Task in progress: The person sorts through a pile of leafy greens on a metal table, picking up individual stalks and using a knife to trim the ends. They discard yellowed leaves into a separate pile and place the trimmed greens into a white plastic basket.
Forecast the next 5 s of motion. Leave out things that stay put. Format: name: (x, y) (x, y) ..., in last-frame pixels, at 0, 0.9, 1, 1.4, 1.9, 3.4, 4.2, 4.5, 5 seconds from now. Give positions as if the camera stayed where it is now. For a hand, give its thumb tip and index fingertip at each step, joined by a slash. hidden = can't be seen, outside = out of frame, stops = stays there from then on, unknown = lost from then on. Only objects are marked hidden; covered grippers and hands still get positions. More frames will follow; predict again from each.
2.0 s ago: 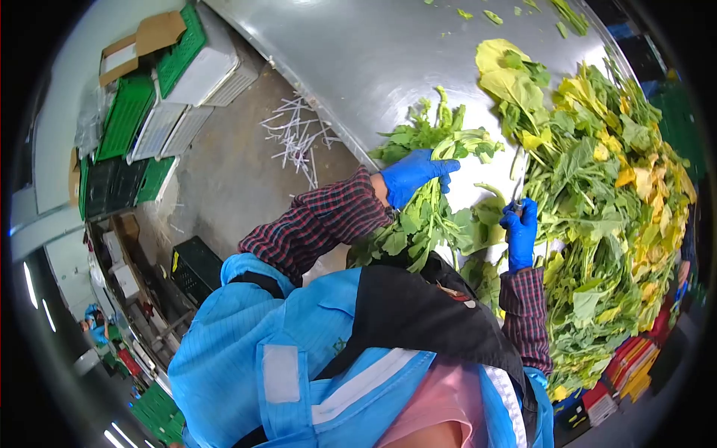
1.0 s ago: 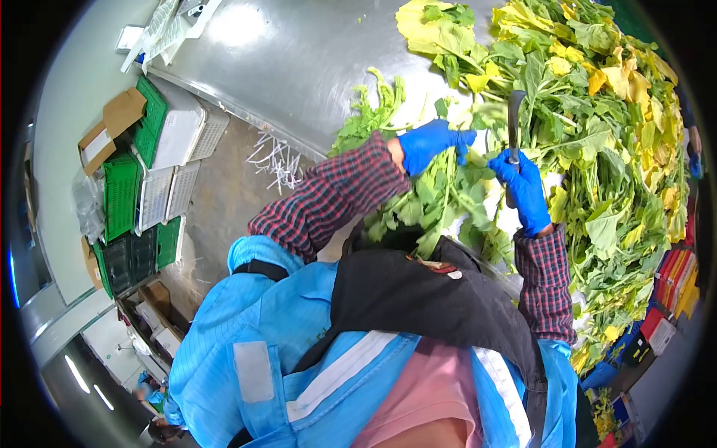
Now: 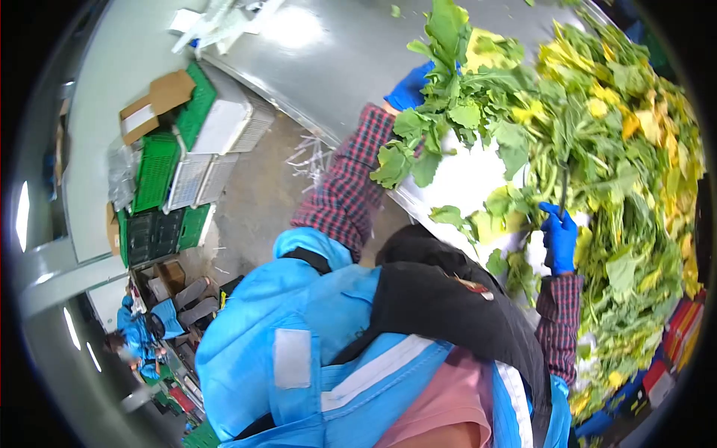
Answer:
curved knife with wooden handle: (563, 193) (502, 88) (489, 91) (490, 108) hidden (595, 150) (536, 144) (530, 171) (496, 153)
leafy green stalk: (450, 106) (440, 91) (439, 92) (465, 105) (491, 138) (488, 198) (496, 202) (470, 216) (388, 99)
left hand: (428, 63)/(455, 63) (417, 70)/(438, 78) (419, 71)/(441, 82) (431, 80)/(451, 95) (459, 92)/(476, 103) (501, 113)/(505, 139) (528, 151)/(530, 144) (495, 204)/(480, 207) (413, 91)/(406, 77)
right hand: (550, 216)/(544, 206) (483, 109)/(478, 97) (473, 112)/(468, 103) (475, 122)/(477, 109) (510, 137)/(511, 137) (570, 161)/(569, 148) (507, 168)/(512, 163) (509, 201)/(511, 186) (480, 157)/(478, 155)

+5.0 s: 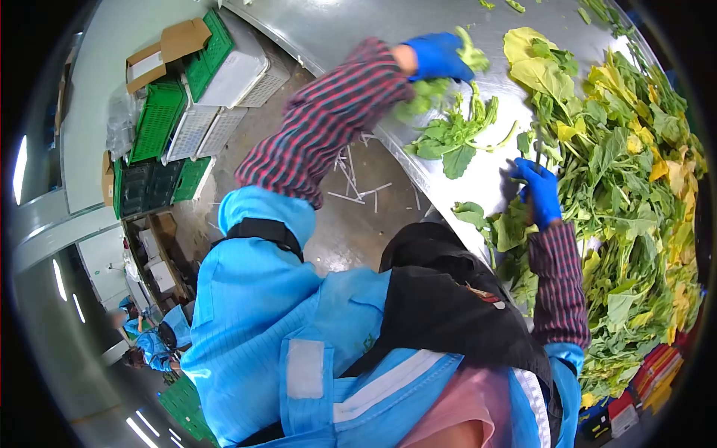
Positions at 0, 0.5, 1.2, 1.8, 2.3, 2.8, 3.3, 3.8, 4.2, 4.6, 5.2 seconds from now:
curved knife with wooden handle: (536, 164) (508, 99) (591, 122) (580, 60) (584, 151) (600, 319) (550, 436) (573, 430) (588, 413) (594, 418) (605, 432)
bunch of trimmed greens: (454, 132) (467, 128) outside outside (462, 6) (448, 44) stops
heap of leaf and stem scraps: hidden hidden hidden hidden hidden (595, 370) (595, 370) (595, 370) (589, 384) (594, 388) (613, 397)
left hand: (471, 80)/(462, 62) (489, 109)/(483, 108) outside outside outside (467, 1)/outside (602, 383)/(617, 378) (598, 407)/(609, 403) (604, 389)/(625, 384) (605, 389)/(612, 386) (591, 415)/(601, 411)
right hand: (521, 164)/(516, 161) (496, 96)/(495, 97) (557, 121)/(549, 114) (521, 66)/(508, 71) (518, 163)/(535, 133) (537, 289)/(535, 276) (541, 393)/(549, 381) (572, 395)/(578, 387) (584, 385)/(588, 375) (592, 393)/(595, 388) (611, 416)/(616, 411)

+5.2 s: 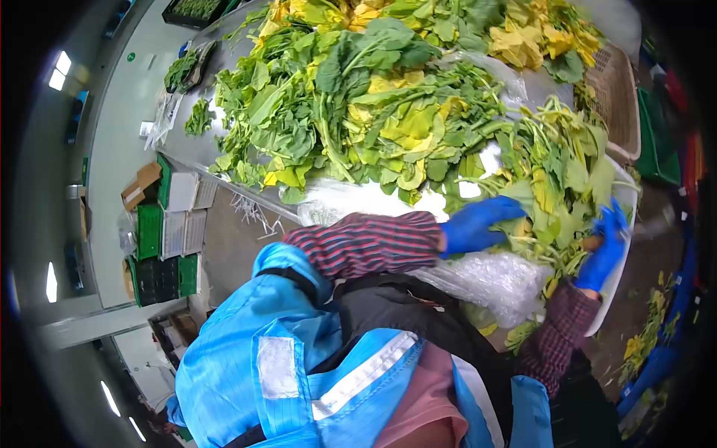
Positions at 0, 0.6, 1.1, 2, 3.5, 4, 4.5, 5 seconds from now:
curved knife with wooden handle: (595, 241) (454, 140) (473, 137) (513, 132) (327, 209) stops
heap of leaf and stem scraps: (551, 185) (530, 154) hidden hidden hidden hidden hidden hidden
clump of green and yellow leaves: (431, 123) (430, 109) (510, 163) (481, 136) (493, 111) hidden hidden hidden
bunch of thick green stalks: hidden hidden hidden hidden hidden (553, 91) (624, 133) (581, 156)
left hand: (503, 242)/(524, 216) (483, 157)/(468, 113) (494, 241)/(527, 189) (443, 65)/(458, 49) (467, 181)/(471, 155) (492, 179)/(502, 160) (527, 205)/(535, 196) (565, 212)/(568, 192)
right hand: (605, 217)/(612, 201) (496, 135)/(489, 126) (617, 210)/(601, 191) (555, 93)/(553, 110) (586, 135)/(595, 128) (570, 142)/(574, 144) (619, 173)/(608, 174) (571, 187)/(578, 195)

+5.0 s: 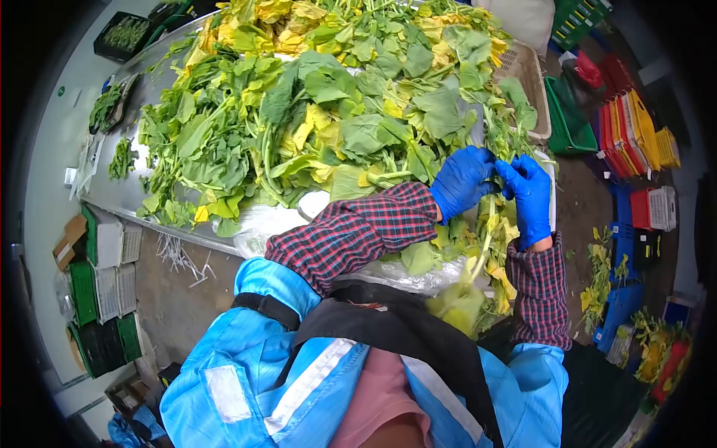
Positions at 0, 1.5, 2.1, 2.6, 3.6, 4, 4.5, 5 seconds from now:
bunch of thick green stalks: (501, 140) (460, 168) (431, 169) (406, 140) (292, 150) (318, 170) (428, 187) (408, 137)
left hand: (495, 188)/(494, 171) (432, 185)/(446, 194) (409, 188)/(427, 193) (383, 151)/(394, 156) (288, 183)/(291, 180) (303, 192)/(314, 189) (427, 225)/(437, 210) (401, 184)/(409, 170)
right hand: (497, 165)/(503, 171) (466, 171)/(456, 167) (456, 154)/(450, 146) (541, 210)/(531, 193) (399, 184)/(400, 150) (524, 165)/(511, 161) (473, 212)/(462, 202) (503, 251)/(509, 235)

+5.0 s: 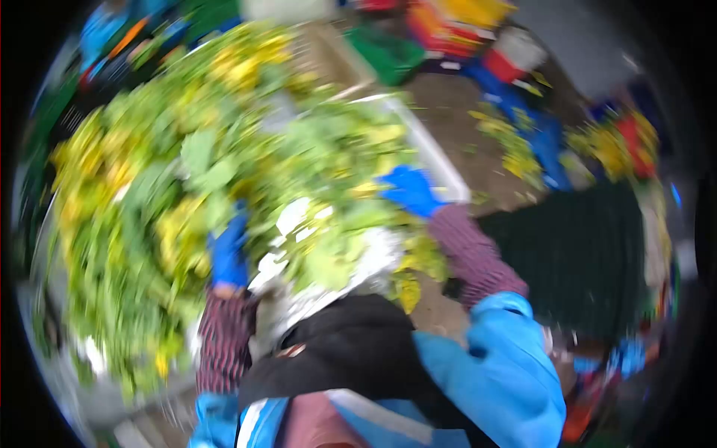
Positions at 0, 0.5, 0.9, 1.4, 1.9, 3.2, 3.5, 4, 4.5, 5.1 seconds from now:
bunch of thick green stalks: (224, 185) (235, 215) (200, 224) (226, 214) (233, 233) (180, 232) (162, 240) (154, 258) (142, 273) (146, 259)
left hand: (245, 223)/(246, 207) (273, 243)/(266, 234) (216, 252)/(221, 232) (229, 262)/(235, 236) (232, 269)/(239, 246) (207, 270)/(198, 224) (201, 265)/(205, 249) (187, 274)/(188, 263) (166, 301)/(171, 282) (164, 295)/(167, 276)
right hand: (376, 198)/(370, 182) (270, 232)/(265, 219) (343, 189)/(343, 172) (266, 215)/(257, 203) (275, 214)/(254, 202) (323, 151)/(317, 142) (244, 198)/(243, 182) (197, 278)/(186, 263) (261, 184)/(260, 189) (191, 277)/(187, 270)

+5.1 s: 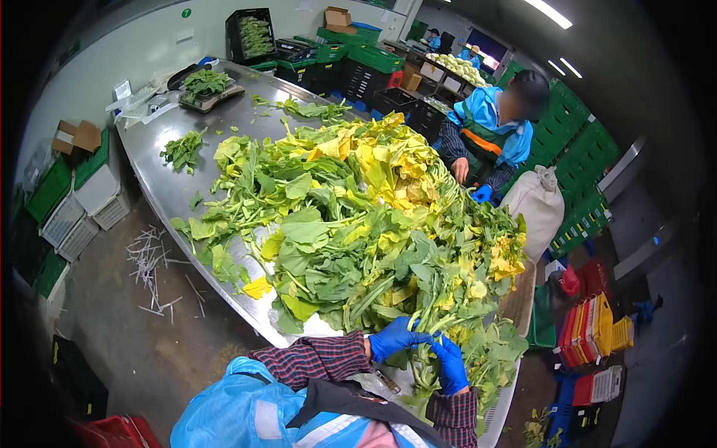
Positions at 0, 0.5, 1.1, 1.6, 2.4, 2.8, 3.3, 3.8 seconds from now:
bunch of thick green stalks: (431, 302) (435, 298) (449, 322) (448, 316) (447, 331) (437, 317) (375, 268) (403, 287)
stalk with yellow leaves: hidden hidden hidden hidden hidden (458, 335) (444, 318) (521, 285)
left hand: (432, 336)/(434, 328) (440, 343)/(441, 326) (446, 357)/(446, 346) (443, 348)/(445, 337) (432, 356)/(440, 349) (434, 338)/(437, 326) (369, 292)/(372, 282) (394, 305)/(406, 289)
right hand: (434, 343)/(429, 335) (474, 353)/(480, 355) (454, 345)/(460, 341) (478, 356)/(479, 348) (448, 355)/(454, 345) (488, 370)/(491, 360) (441, 332)/(444, 320) (509, 335)/(507, 331)

